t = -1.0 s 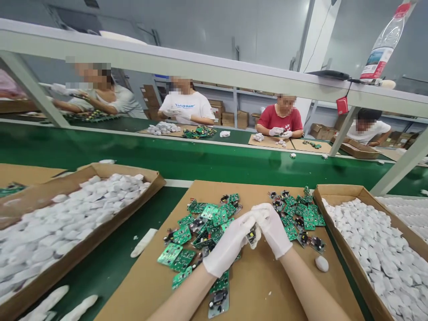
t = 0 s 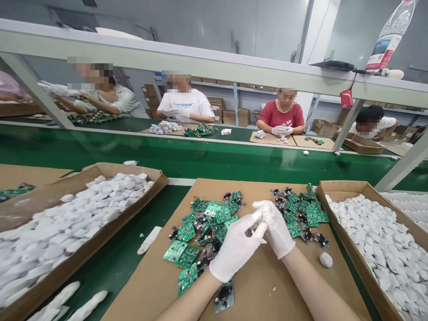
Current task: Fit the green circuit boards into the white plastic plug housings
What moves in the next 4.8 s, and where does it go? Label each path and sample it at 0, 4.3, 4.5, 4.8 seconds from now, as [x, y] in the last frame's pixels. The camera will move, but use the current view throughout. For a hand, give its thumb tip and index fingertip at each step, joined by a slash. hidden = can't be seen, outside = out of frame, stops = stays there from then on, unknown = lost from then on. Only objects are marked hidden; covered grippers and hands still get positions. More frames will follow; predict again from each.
green circuit board: [251, 231] hidden [254, 206] [256, 210]
right hand: [261, 205]/[255, 207] [280, 192]/[267, 201] [280, 191]/[271, 188] [281, 195]/[276, 190]

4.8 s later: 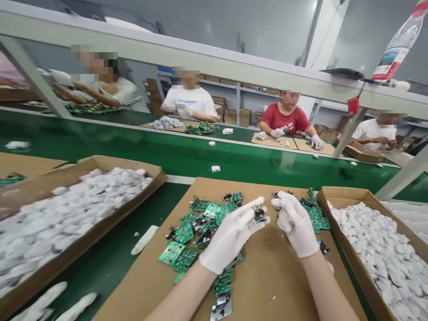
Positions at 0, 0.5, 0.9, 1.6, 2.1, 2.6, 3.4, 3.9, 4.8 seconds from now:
green circuit board: [259, 214] [259, 213] [257, 213] [261, 221] [259, 221] [259, 227] [263, 230] [263, 235] [263, 230]
white plastic plug housing: [284, 222] [280, 224] hidden hidden hidden hidden [267, 226] [265, 232] [267, 235]
left hand: [255, 206]/[262, 199] [255, 206]/[260, 198] [256, 205]/[262, 199] [261, 210]/[267, 208] [260, 208]/[267, 207] [262, 213]/[263, 214] [264, 217]/[264, 221] [266, 219]/[264, 223] [264, 222]/[272, 223]
right hand: [285, 199]/[280, 193] [272, 209]/[271, 201] [267, 211]/[267, 204] [268, 221]/[267, 213] [268, 224]/[268, 219] [266, 225]/[264, 225] [270, 215]/[268, 220] [268, 226]/[263, 221] [276, 217]/[266, 210]

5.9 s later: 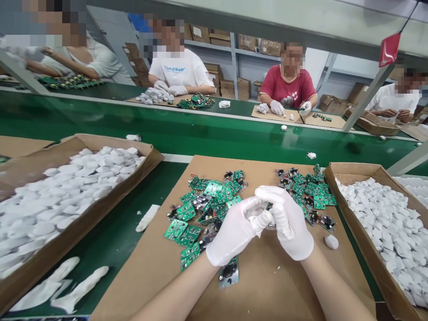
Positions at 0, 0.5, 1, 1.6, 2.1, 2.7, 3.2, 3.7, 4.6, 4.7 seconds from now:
green circuit board: [269, 209] [267, 207] [269, 213] [272, 216] [268, 221] [264, 203] [265, 200] [266, 198] [272, 207] [273, 206]
white plastic plug housing: hidden hidden [263, 213] [264, 214] [261, 219] [256, 201] [259, 198] [260, 197] [265, 203] [266, 203]
white plastic plug housing: hidden hidden hidden [282, 219] [286, 204] [291, 189] [288, 209] [284, 207] hidden hidden
left hand: [275, 214]/[274, 213] [283, 218]/[273, 210] [264, 204]/[258, 225] [258, 205]/[256, 230] [257, 207]/[255, 230] [252, 192]/[253, 209] [255, 189]/[263, 190] [259, 192]/[261, 201] [264, 195]/[264, 213] [265, 195]/[266, 213]
right hand: [273, 211]/[255, 196] [271, 207]/[254, 195] [270, 207]/[254, 199] [258, 232]/[255, 194] [256, 233]/[247, 198] [291, 192]/[294, 161] [285, 186]/[284, 194] [280, 185]/[279, 194] [261, 211]/[257, 192] [264, 209]/[259, 191]

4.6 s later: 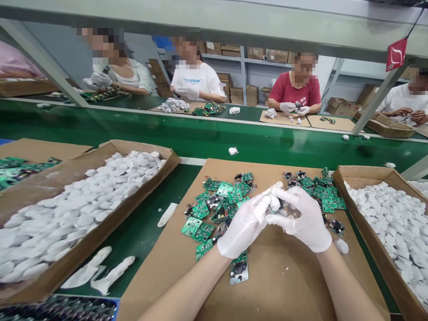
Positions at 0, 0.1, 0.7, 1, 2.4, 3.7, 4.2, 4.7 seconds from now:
green circuit board: [281, 207] [281, 206] [275, 198] [272, 196] [284, 201] hidden [275, 197] [272, 197]
white plastic plug housing: [274, 203] [275, 203] [268, 196] [266, 197] [269, 205] [272, 205] [267, 208] [265, 209]
left hand: [274, 195]/[273, 213] [274, 195]/[275, 212] [264, 192]/[273, 191] [262, 191]/[271, 185] [266, 196]/[279, 193] unknown
right hand: [271, 211]/[267, 192] [273, 209]/[269, 191] [290, 195]/[289, 174] [283, 200]/[291, 188] [274, 209]/[284, 173] [269, 222]/[266, 192] [270, 216]/[268, 186] [271, 217]/[272, 184]

